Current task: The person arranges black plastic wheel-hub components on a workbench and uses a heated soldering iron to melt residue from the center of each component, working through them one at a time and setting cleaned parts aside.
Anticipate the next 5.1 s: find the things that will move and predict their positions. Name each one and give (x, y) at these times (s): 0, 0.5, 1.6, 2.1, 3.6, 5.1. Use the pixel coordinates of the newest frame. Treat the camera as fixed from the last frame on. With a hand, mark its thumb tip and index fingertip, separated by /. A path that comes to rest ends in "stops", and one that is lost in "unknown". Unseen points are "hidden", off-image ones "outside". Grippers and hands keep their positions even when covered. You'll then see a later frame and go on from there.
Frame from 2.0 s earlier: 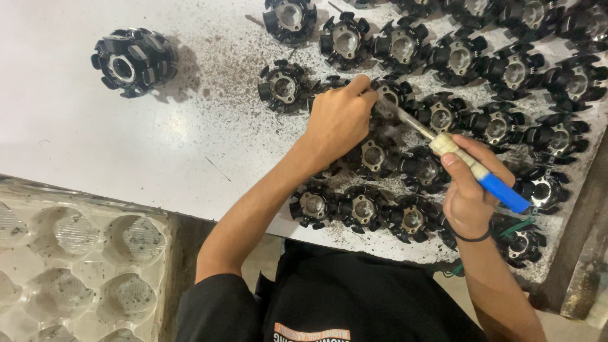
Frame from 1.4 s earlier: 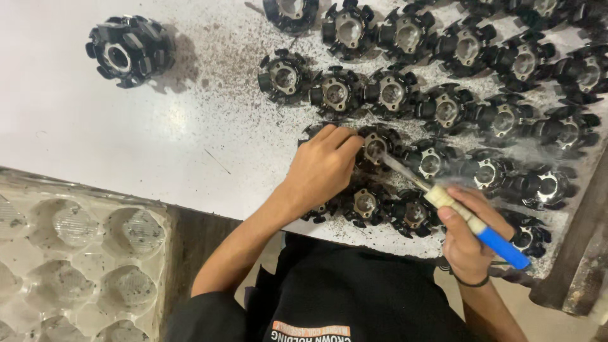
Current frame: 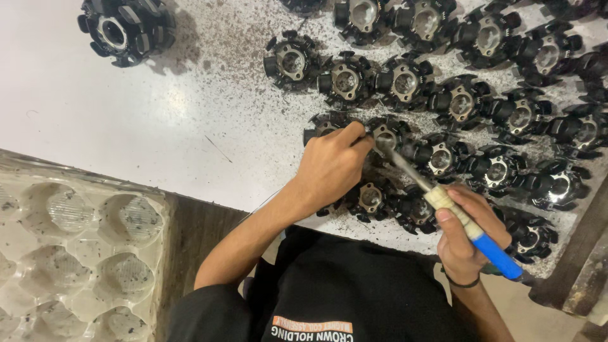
soldering iron with blue and cream handle: (443, 202) (439, 207) (436, 264) (435, 262) (489, 289) (479, 290)
thin solder wire: (267, 199) hidden (272, 217) (272, 218) (313, 219) hidden
left hand: (356, 154)/(369, 141) (361, 150)/(372, 138) (345, 214)/(356, 200) (342, 215)/(358, 199) (399, 224)/(417, 210) (390, 226)/(401, 212)
right hand: (446, 211)/(458, 197) (438, 212)/(449, 196) (436, 266)/(442, 249) (435, 264)/(442, 248) (496, 296)/(509, 289) (480, 293)/(496, 285)

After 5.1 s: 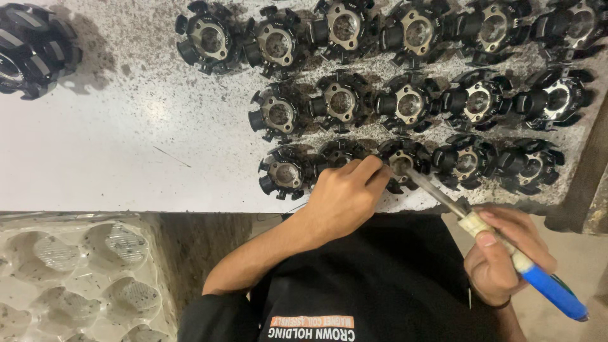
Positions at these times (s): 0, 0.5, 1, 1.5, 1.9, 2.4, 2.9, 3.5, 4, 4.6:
soldering iron with blue and cream handle: (485, 233) (493, 233) (489, 179) (491, 174) (487, 172) (486, 176) (482, 177) (506, 91) (497, 93) (494, 96)
left hand: (374, 188)/(383, 171) (379, 182)/(387, 165) (374, 120)/(391, 95) (382, 131)/(385, 122) (380, 128)/(382, 123) (382, 127)/(388, 119) (384, 121)/(390, 109) (398, 8)/outside (379, 55)/(387, 47) (378, 58)/(387, 49)
right hand: (486, 236)/(501, 224) (502, 233)/(500, 223) (495, 178)/(520, 170) (496, 175)/(525, 163) (492, 173)/(514, 164) (496, 178)/(514, 168) (492, 175)/(516, 171) (511, 93)/(513, 80) (498, 95)/(508, 77) (497, 97)/(506, 83)

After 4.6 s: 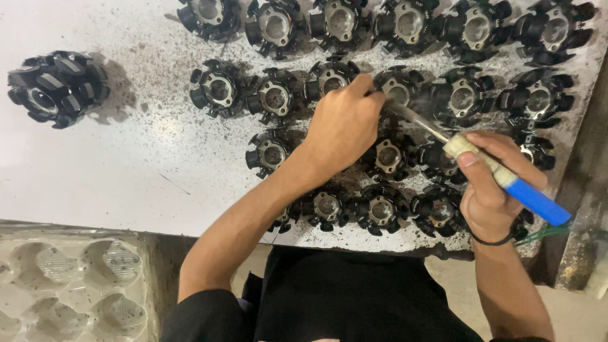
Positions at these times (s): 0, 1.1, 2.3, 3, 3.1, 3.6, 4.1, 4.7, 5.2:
soldering iron with blue and cream handle: (469, 154) (496, 68) (482, 75) stops
thin solder wire: hidden (288, 211) (283, 176) (287, 170) stops
left hand: (369, 110)/(378, 103) outside (377, 39)/(379, 35) (376, 37)/(373, 35) (378, 37)/(375, 36) (375, 41)/(373, 37) (375, 45)/(377, 38) (374, 38)/(375, 36) (374, 40)/(380, 34)
right hand: (472, 155)/(480, 143) (503, 60)/(505, 46) (477, 75)/(476, 65) (478, 74)/(481, 60) (478, 75)/(480, 62) (481, 74)/(483, 59) (474, 76)/(475, 65) (478, 77)/(480, 62) (474, 76)/(476, 64)

